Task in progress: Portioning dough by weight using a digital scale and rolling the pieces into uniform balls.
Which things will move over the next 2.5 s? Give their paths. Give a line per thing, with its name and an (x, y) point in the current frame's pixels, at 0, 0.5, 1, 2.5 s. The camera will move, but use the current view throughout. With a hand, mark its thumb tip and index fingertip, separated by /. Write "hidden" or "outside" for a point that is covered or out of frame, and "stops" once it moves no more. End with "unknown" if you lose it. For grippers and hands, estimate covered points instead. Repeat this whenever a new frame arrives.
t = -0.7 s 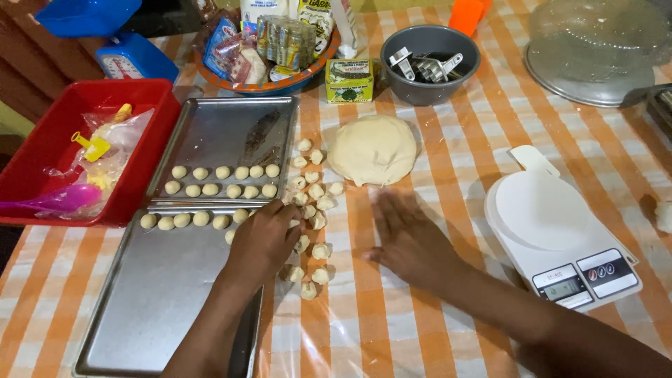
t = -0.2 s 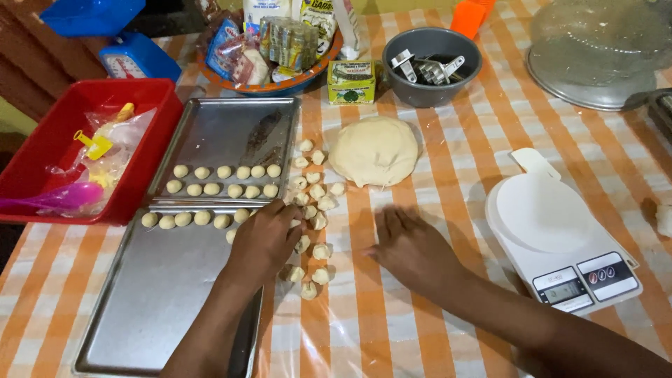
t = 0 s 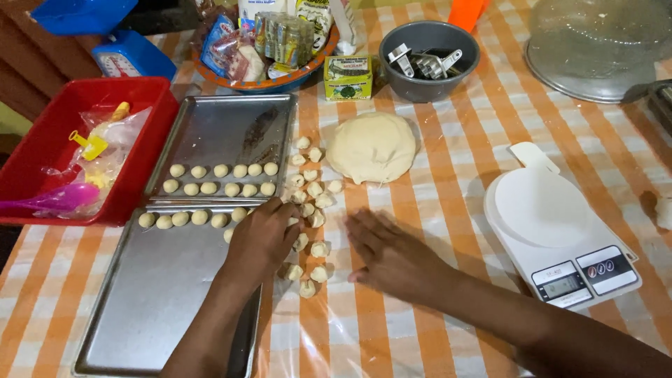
small dough ball: (391, 256) (398, 241) stops
right hand: (348, 282)/(349, 239) (353, 266)/(364, 216) (362, 271)/(370, 230) (353, 256)/(369, 215)

